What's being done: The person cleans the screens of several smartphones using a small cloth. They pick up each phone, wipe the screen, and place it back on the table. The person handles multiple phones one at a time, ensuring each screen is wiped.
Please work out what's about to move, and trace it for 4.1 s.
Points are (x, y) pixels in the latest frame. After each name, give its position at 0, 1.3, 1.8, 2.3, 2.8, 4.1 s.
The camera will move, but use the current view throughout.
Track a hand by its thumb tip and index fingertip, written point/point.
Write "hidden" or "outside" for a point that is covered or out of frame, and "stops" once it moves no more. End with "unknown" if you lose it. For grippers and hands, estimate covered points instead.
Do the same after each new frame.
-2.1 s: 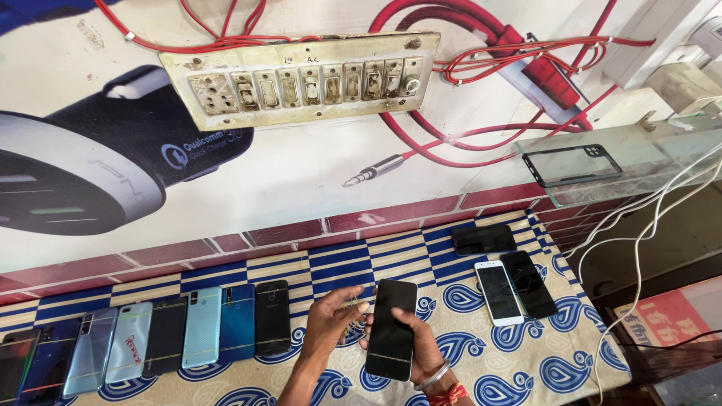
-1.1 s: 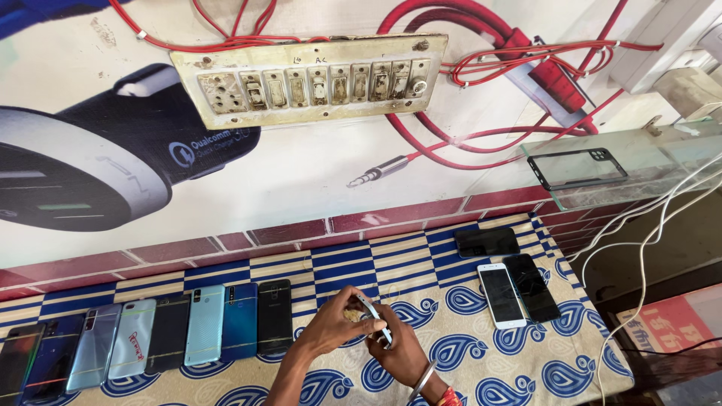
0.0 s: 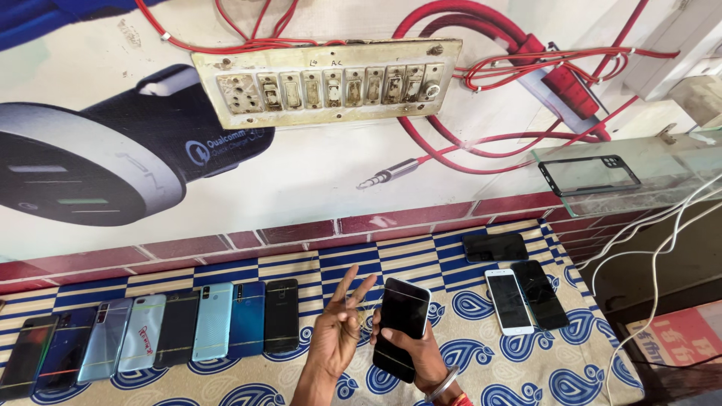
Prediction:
pale blue smartphone: (400, 329) (392, 326) (387, 332) (382, 336) (376, 336) (389, 328)
left hand: (350, 308)/(353, 272) (407, 299)/(380, 305) (396, 315)/(371, 297) (389, 318)/(374, 312) (387, 325)/(374, 313) (400, 317)/(396, 311)
right hand: (380, 331)/(378, 314) (376, 343)/(380, 299) (370, 348)/(371, 315) (366, 353)/(374, 328) (360, 359)/(364, 329) (368, 341)/(387, 296)

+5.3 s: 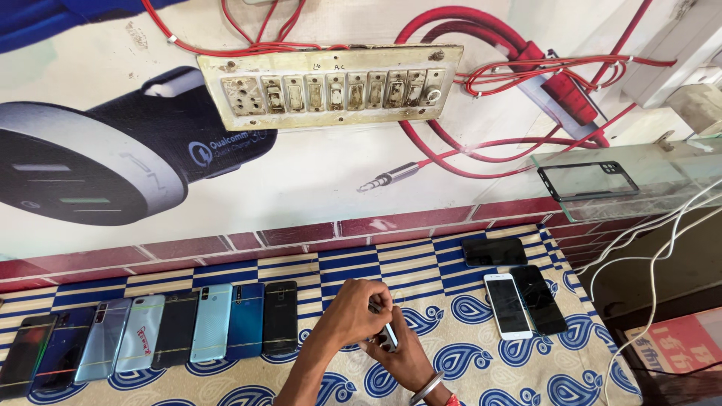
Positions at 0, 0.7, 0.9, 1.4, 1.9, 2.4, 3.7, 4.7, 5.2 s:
pale blue smartphone: (386, 327) (393, 343) (394, 342) (394, 346) stops
left hand: (391, 313)/(388, 312) (371, 309)/(381, 289) (374, 308)/(383, 287) (373, 314)/(381, 292) (377, 317)/(385, 295) (379, 313)/(385, 292) (382, 309)/(388, 293) (377, 308)/(391, 299) (374, 306)/(369, 331)
right hand: (360, 346)/(378, 307) (422, 305)/(371, 312) (422, 304)/(372, 309) (422, 306)/(369, 315) (422, 308)/(372, 318) (424, 310)/(373, 318) (431, 307)/(387, 314) (426, 312)/(388, 317) (427, 313)/(390, 317)

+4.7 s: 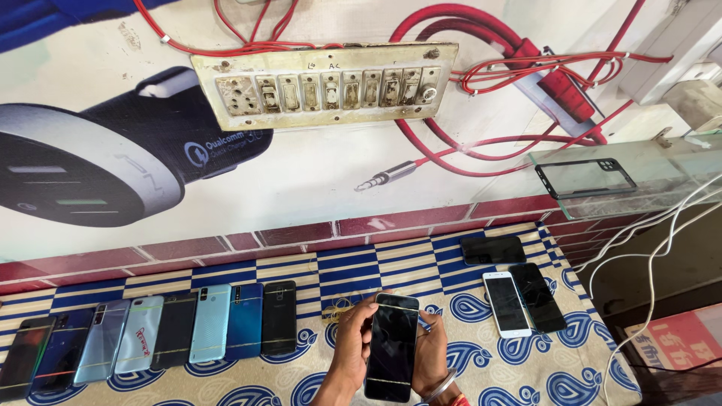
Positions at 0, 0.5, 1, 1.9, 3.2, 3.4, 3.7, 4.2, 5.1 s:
left hand: (375, 308)/(389, 298) (372, 305)/(368, 330) (371, 308)/(372, 323) (403, 311)/(380, 313) (380, 313)/(387, 295) (394, 311)/(387, 294) (412, 317)/(391, 306) (381, 312)/(389, 290) (377, 298)/(382, 293)
right hand: (425, 310)/(386, 316) (426, 312)/(388, 316) (423, 313)/(388, 318) (412, 304)/(373, 329) (427, 297)/(370, 315) (424, 299)/(375, 321) (424, 303)/(389, 319) (438, 297)/(376, 310) (420, 299)/(378, 314)

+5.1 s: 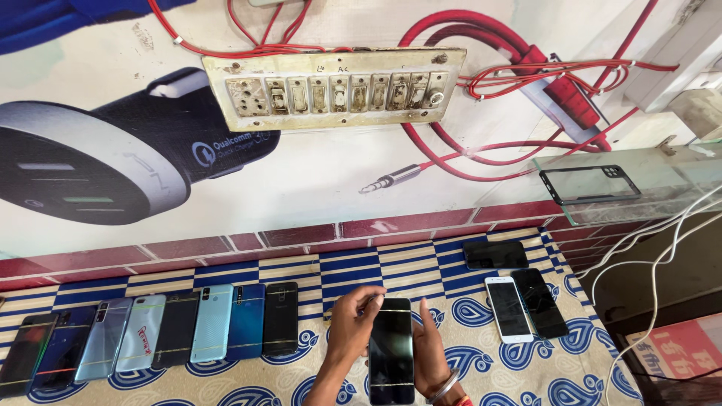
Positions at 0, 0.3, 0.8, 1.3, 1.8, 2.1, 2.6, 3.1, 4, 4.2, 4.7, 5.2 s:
pale blue smartphone: (391, 351) (375, 344) (382, 325) (365, 324) (318, 323) (300, 322) (335, 320) (322, 316) (317, 325) (314, 323) (316, 317) (315, 317)
left hand: (380, 301)/(385, 296) (375, 298)/(375, 289) (384, 327)/(383, 316) (348, 337)/(334, 318) (311, 344)/(304, 334) (295, 342)/(288, 335) (330, 337)/(325, 330) (318, 334)/(311, 325) (310, 351)/(304, 338) (306, 349)/(300, 336) (311, 344)/(303, 331) (329, 366)/(307, 343)
right hand: (423, 302)/(380, 317) (401, 311)/(376, 316) (404, 310)/(375, 333) (377, 337)/(380, 310) (355, 360)/(356, 326) (347, 369)/(341, 348) (348, 379)/(339, 365) (344, 386)/(338, 379) (330, 379)/(327, 339) (321, 378)/(323, 337) (320, 377)/(325, 333) (324, 376)/(318, 328)

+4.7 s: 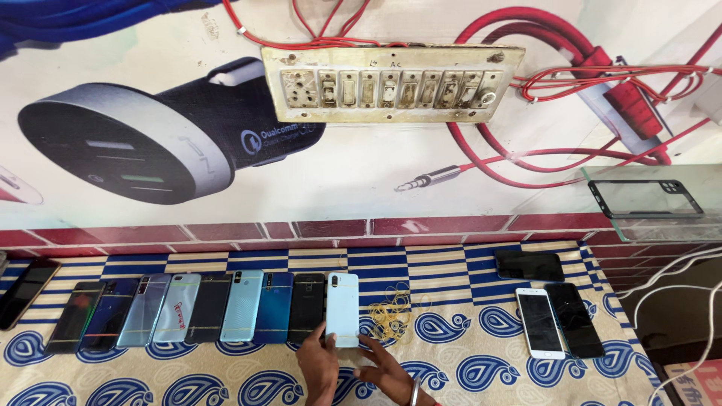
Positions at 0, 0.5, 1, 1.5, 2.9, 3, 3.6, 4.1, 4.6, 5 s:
left hand: (334, 336)/(327, 323) (350, 361)/(330, 335) (360, 357)/(351, 321) (345, 347)/(344, 315) (355, 344)/(335, 316) (355, 343)/(334, 315) (350, 349)/(336, 316) (345, 356)/(337, 322) (337, 373)/(333, 336) (318, 360)/(294, 334)
right hand: (343, 370)/(349, 327) (348, 369)/(344, 321) (352, 370)/(346, 319) (348, 358)/(349, 306) (346, 362)/(348, 312) (345, 362)/(345, 315) (344, 365)/(343, 313) (342, 363)/(342, 313) (336, 378)/(334, 318) (335, 379)/(333, 318)

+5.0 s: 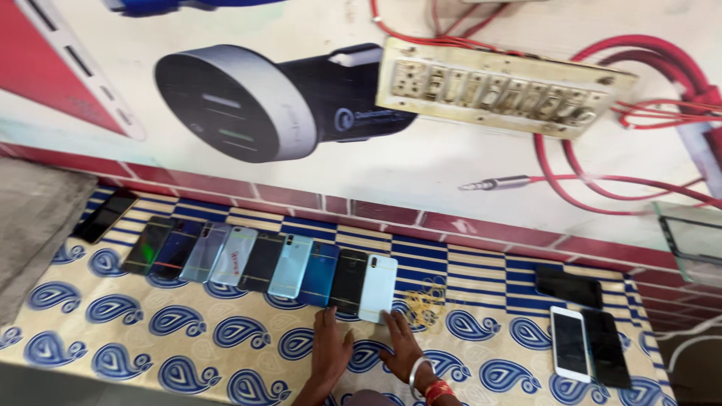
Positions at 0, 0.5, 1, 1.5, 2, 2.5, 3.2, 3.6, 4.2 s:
left hand: (351, 329)/(333, 302) (352, 302)/(335, 303) (347, 305)/(341, 302) (332, 301)/(339, 302) (326, 301)/(331, 301) (334, 297)/(334, 304) (372, 327)/(366, 306) (395, 348)/(392, 322) (410, 353)/(404, 328)
right hand: (370, 349)/(376, 294) (363, 338)/(373, 292) (360, 338)/(378, 291) (357, 331)/(381, 283) (355, 330)/(373, 286) (361, 341)/(375, 291) (370, 345)/(376, 312) (379, 359)/(378, 324) (402, 365)/(402, 333)

